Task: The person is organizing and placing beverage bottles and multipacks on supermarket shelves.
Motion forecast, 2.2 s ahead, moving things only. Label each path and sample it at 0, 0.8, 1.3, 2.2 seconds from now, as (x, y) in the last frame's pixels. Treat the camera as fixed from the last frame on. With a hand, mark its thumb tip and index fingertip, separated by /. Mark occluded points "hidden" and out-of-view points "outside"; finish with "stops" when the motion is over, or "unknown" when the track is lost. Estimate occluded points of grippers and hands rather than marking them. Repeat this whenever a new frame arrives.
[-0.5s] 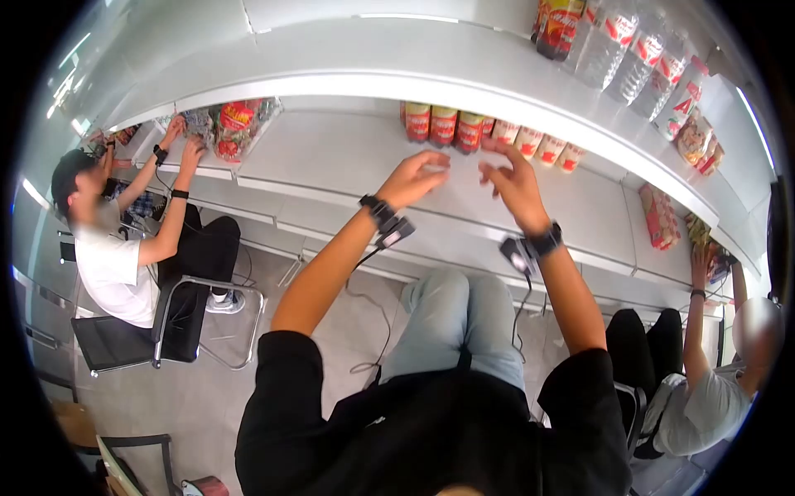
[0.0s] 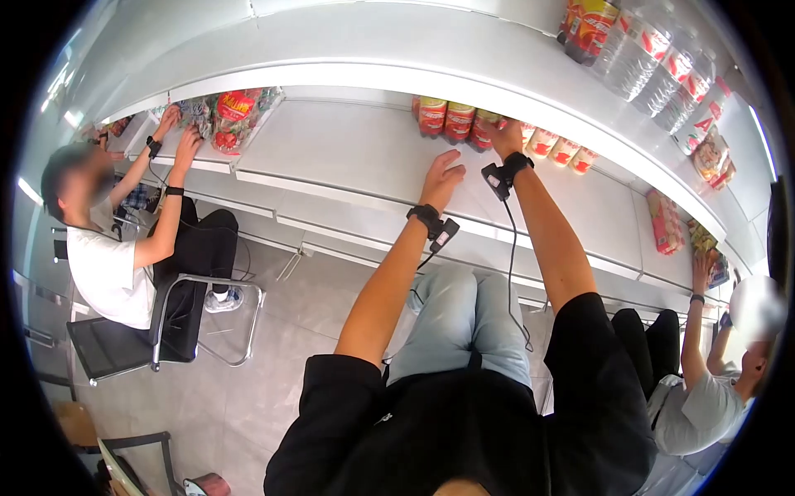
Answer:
dark drink bottle with red cap and red-yellow label: (484, 128) (520, 219) (695, 89) (609, 16)
left hand: (462, 173)/(457, 153) (506, 259)/(500, 213) (686, 166)/(663, 75) (597, 49)/(579, 21)
right hand: (480, 121)/(497, 109) (512, 248)/(533, 216) (711, 166)/(728, 111) (602, 83)/(609, 54)

